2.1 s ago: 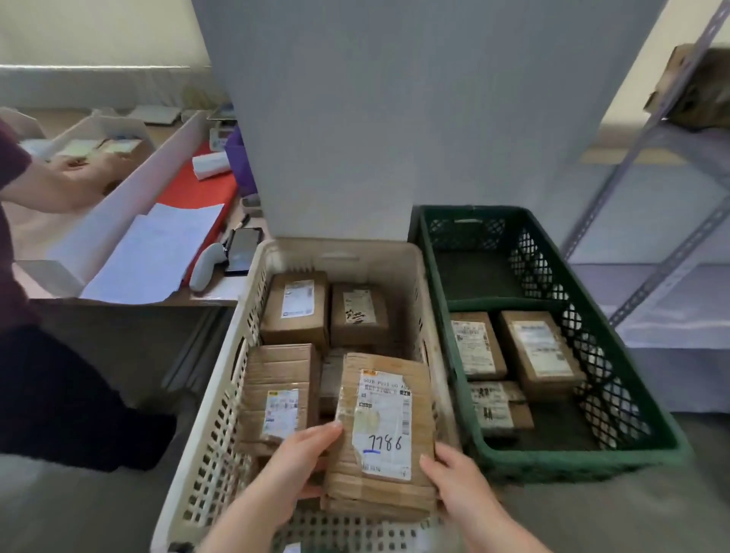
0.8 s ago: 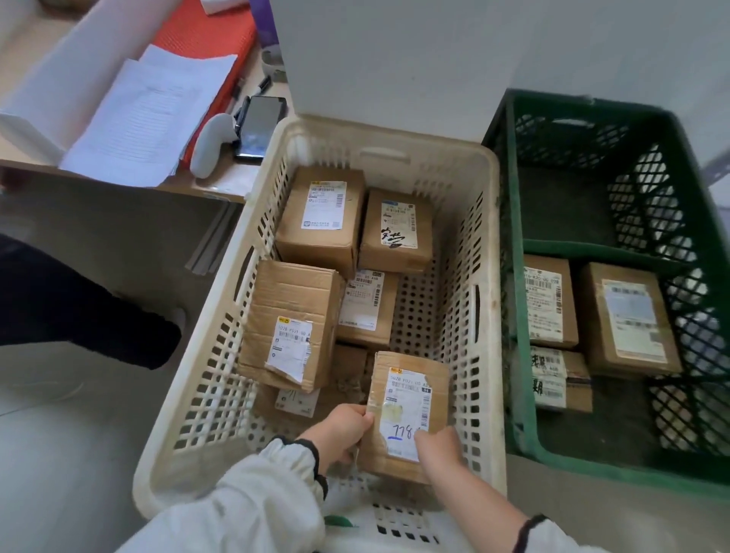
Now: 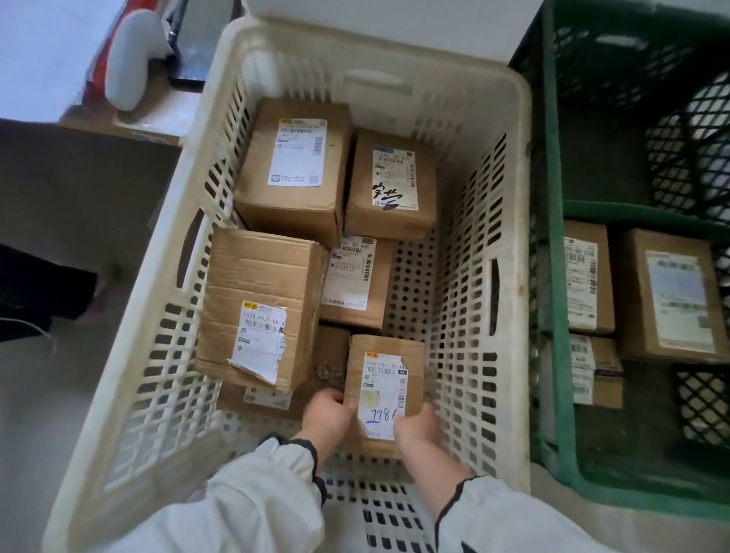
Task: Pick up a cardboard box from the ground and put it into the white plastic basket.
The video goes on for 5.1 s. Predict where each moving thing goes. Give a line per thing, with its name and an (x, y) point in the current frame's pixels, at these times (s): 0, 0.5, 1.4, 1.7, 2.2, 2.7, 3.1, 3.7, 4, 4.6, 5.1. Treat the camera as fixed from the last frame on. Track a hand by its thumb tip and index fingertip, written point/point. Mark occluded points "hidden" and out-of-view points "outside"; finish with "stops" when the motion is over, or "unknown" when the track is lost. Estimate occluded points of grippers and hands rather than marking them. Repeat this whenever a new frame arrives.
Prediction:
right hand: (404, 421)/(412, 410) (392, 396)/(420, 362) unknown

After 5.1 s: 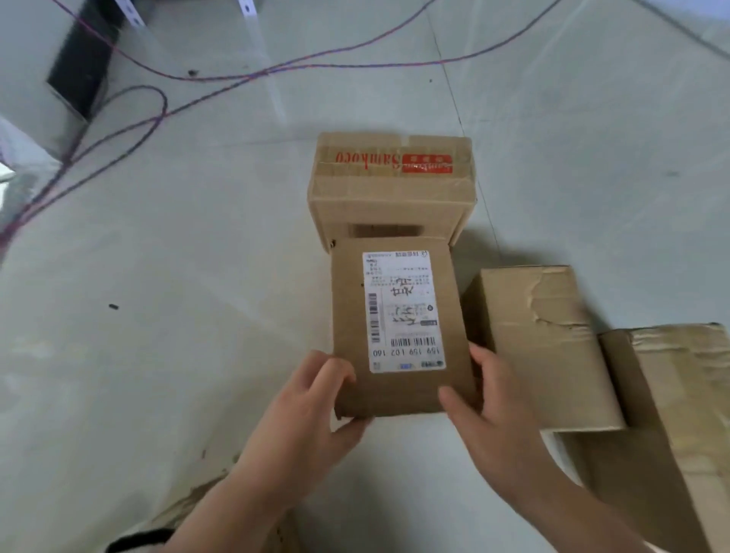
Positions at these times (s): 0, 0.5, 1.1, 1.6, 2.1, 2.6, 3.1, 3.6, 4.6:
flat cardboard box with 159-159 label: (399, 325) (396, 326) (365, 322) (355, 334) (368, 366) (382, 280) hidden hidden hidden
left hand: (373, 419)/(355, 383) (374, 395)/(348, 359) (324, 372)/(308, 366) (309, 363)/(292, 369) (304, 358)/(310, 345) (278, 298)/(284, 305) unknown
right hand: (438, 382)/(451, 335) (428, 394)/(449, 361) (436, 312)/(444, 280) (444, 287)/(446, 266) (417, 381)/(420, 401) (483, 317)/(467, 328) unknown

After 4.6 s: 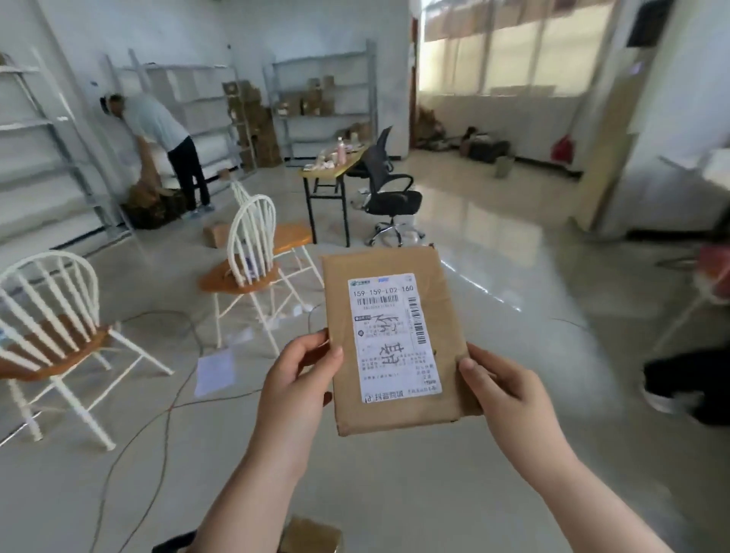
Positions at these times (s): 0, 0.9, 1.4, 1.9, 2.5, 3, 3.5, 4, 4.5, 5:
flat cardboard box with 159-159 label: (395, 339) hidden hidden hidden outside outside outside hidden hidden hidden

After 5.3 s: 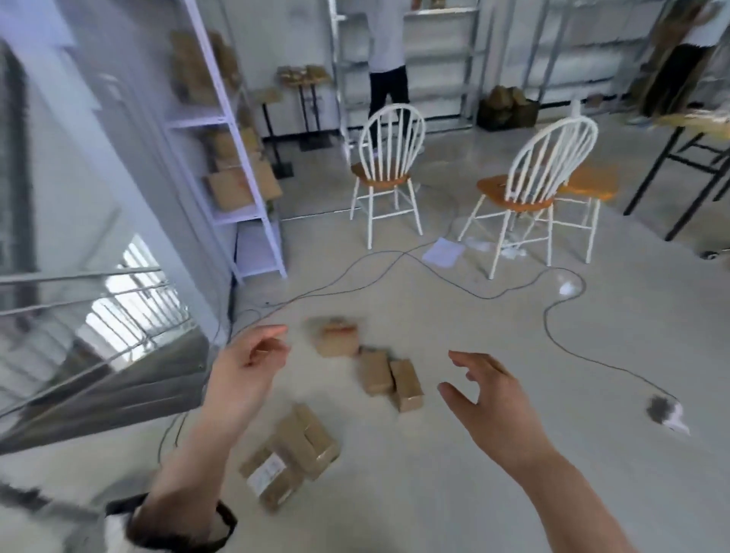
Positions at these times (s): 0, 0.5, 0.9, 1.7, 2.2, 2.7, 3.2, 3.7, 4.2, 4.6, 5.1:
large cardboard box with bold 7786 label: (307, 440) (307, 440) (307, 440) (307, 438) (317, 432) (321, 434) (320, 434) (311, 419) (275, 336) (261, 263) (291, 230)
left hand: (281, 348)/(291, 331) (279, 390)/(282, 383) (297, 437)/(294, 433) (298, 439)/(295, 450) (310, 427)/(309, 428) (309, 438)/(305, 447) (306, 440)/(301, 438) (295, 431)/(295, 426) (248, 351)/(245, 334) (221, 253)/(212, 234) (223, 223)/(228, 198)
right hand: (442, 380)/(445, 349) (354, 353)/(354, 342) (328, 413)/(328, 405) (311, 427)/(308, 414) (314, 405)/(322, 416) (321, 417)/(327, 420) (321, 417)/(327, 418) (320, 406)/(321, 412) (301, 324)/(293, 309) (299, 249)/(286, 230) (328, 232)/(315, 203)

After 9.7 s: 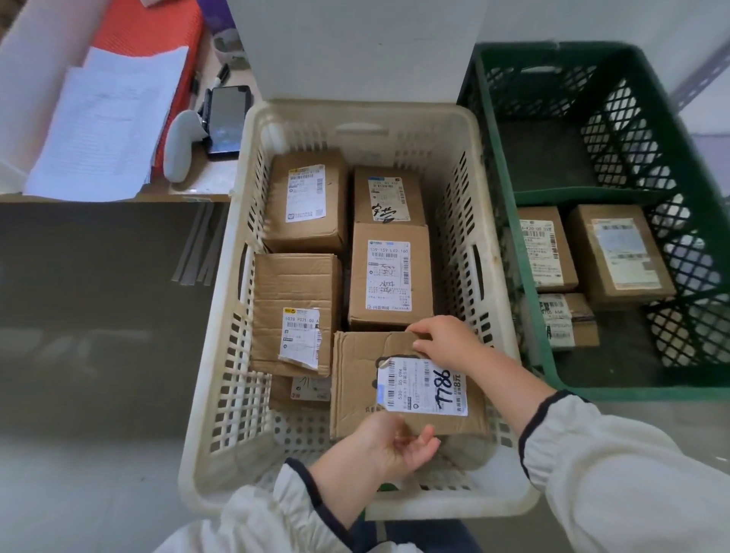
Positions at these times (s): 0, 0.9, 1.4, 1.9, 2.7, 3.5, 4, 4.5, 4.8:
large cardboard box with bold 7786 label: (407, 385) (404, 378) (397, 366) (397, 366) hidden hidden hidden hidden hidden
left hand: (410, 423)/(420, 425) (411, 407)/(429, 416) (336, 368)/(327, 334) outside unknown
right hand: (413, 341)/(404, 329) (423, 331)/(426, 316) (380, 341)/(369, 312) outside unknown

